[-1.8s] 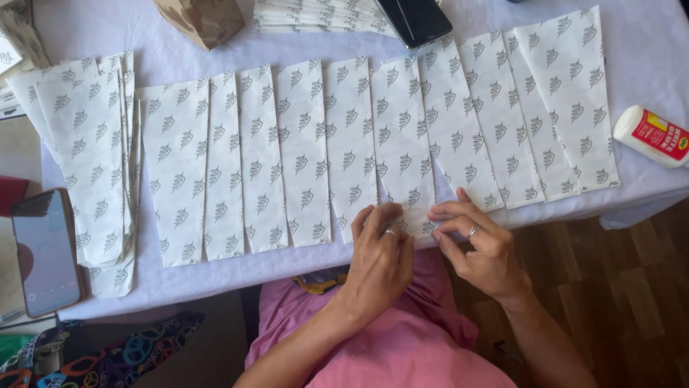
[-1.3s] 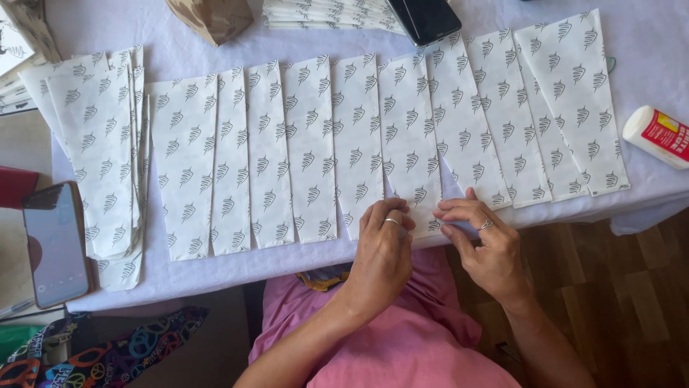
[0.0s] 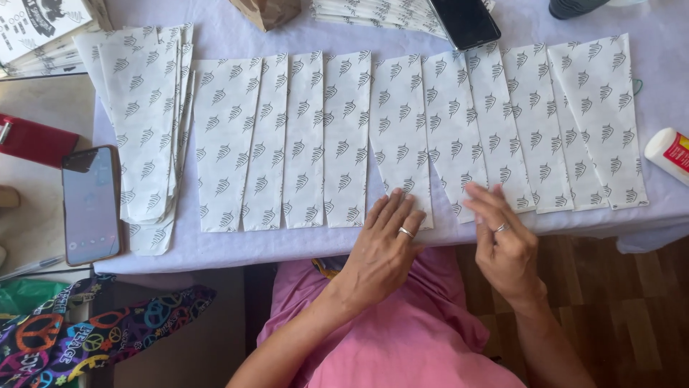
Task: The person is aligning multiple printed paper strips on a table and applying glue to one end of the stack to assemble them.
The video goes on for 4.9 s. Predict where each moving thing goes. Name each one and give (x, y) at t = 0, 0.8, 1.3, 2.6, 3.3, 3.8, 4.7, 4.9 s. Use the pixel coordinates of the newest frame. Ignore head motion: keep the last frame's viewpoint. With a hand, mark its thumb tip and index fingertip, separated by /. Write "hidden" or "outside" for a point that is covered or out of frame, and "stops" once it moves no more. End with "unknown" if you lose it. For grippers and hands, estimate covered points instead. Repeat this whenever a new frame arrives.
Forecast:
printed paper strip: (347, 139) (347, 139) (347, 139) (347, 139) (390, 139) (387, 148) (381, 151) (381, 150)
printed paper strip: (401, 140) (405, 148) (406, 145) (400, 150) (429, 138) stops
left hand: (428, 244)/(423, 214) (406, 241)/(405, 241) (409, 230)/(400, 238) (401, 233)/(405, 234) (438, 252)/(416, 202) (385, 241)/(382, 231) (382, 236)/(377, 234) (381, 238)/(376, 232)
right hand: (478, 209)/(461, 200) (430, 236)/(427, 234) (431, 229)/(433, 231) (414, 225)/(426, 217) (452, 215)/(445, 198) (401, 240)/(400, 230) (397, 231)/(406, 226) (398, 230)/(405, 222)

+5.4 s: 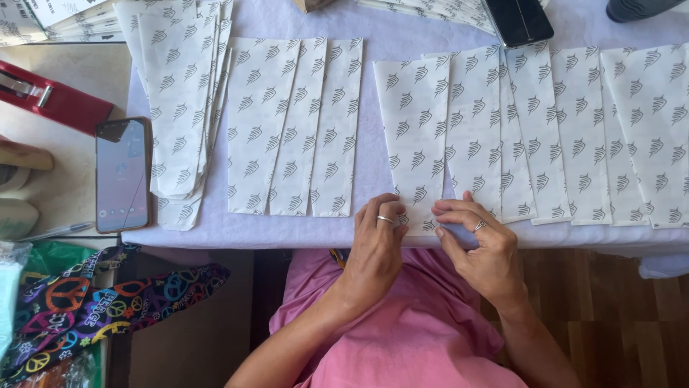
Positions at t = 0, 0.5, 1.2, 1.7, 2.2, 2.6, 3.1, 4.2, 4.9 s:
printed paper strip: (299, 126) (299, 126) (299, 126) (299, 126) (299, 126) (299, 126) (299, 126) (361, 133) (376, 147)
printed paper strip: (337, 127) (337, 127) (398, 137) (392, 146) (392, 144) (392, 146) (388, 147) (437, 131) (437, 131)
printed paper strip: (416, 145) (441, 139) stops
left hand: (405, 223)/(404, 217) (390, 215)/(392, 199) (389, 245)/(394, 210) (381, 240)/(380, 240) (385, 232)/(377, 234) (381, 234)/(376, 228) (381, 227)/(379, 216) (419, 249)/(400, 200) (368, 240)/(371, 234)
right hand: (432, 227)/(434, 222) (438, 226)/(431, 218) (402, 240)/(400, 224) (405, 239)/(408, 235) (404, 229)/(413, 234) (404, 229)/(407, 223) (408, 229)/(409, 222) (432, 220)/(432, 203) (389, 240)/(391, 233)

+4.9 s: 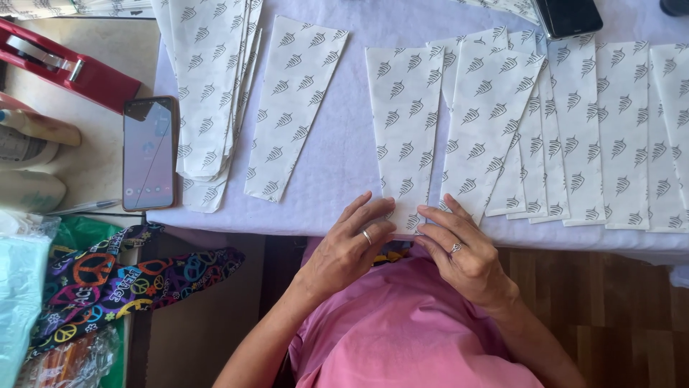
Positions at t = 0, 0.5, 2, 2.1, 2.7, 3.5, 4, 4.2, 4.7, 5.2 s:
printed paper strip: (291, 109) (291, 109) (291, 109) (286, 96) (397, 124) (395, 138) stops
printed paper strip: (406, 138) (404, 136) (399, 134) (399, 134) (458, 119) (448, 124) stops
left hand: (393, 233)/(396, 227) (394, 227)/(388, 230) (297, 193)/(308, 163) (292, 180)/(292, 153) (407, 237)/(406, 197) (382, 230)/(383, 231) (386, 226)/(378, 226) (386, 226)/(379, 222) (398, 226)/(380, 213) (380, 222)/(378, 213)
right hand: (414, 234)/(417, 227) (416, 228)/(422, 229) (417, 221)/(412, 213) (408, 225)/(406, 216) (441, 221)/(438, 210) (412, 230)/(412, 230) (406, 225)/(416, 228) (399, 219)/(411, 216) (406, 225)/(408, 216) (410, 222)/(409, 216)

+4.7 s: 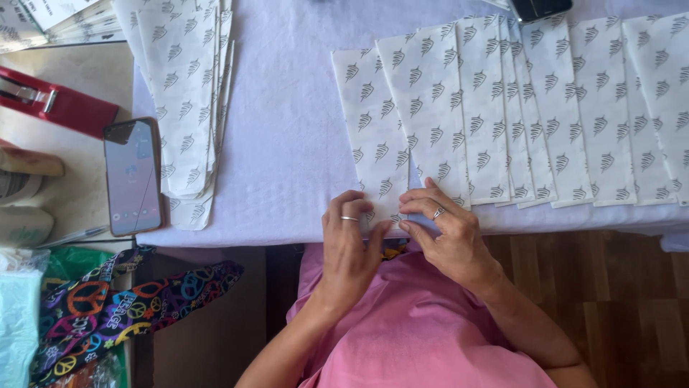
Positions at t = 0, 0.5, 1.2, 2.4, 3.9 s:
printed paper strip: (664, 99) (664, 99) (664, 99) (471, 135) (492, 132)
left hand: (389, 224)/(371, 213) (371, 222)/(368, 212) (368, 220)/(362, 202) (495, 140)/(433, 102) (435, 207)/(417, 171)
right hand: (397, 222)/(399, 213) (401, 219)/(400, 212) (473, 196)/(495, 159) (520, 146)/(559, 100) outside

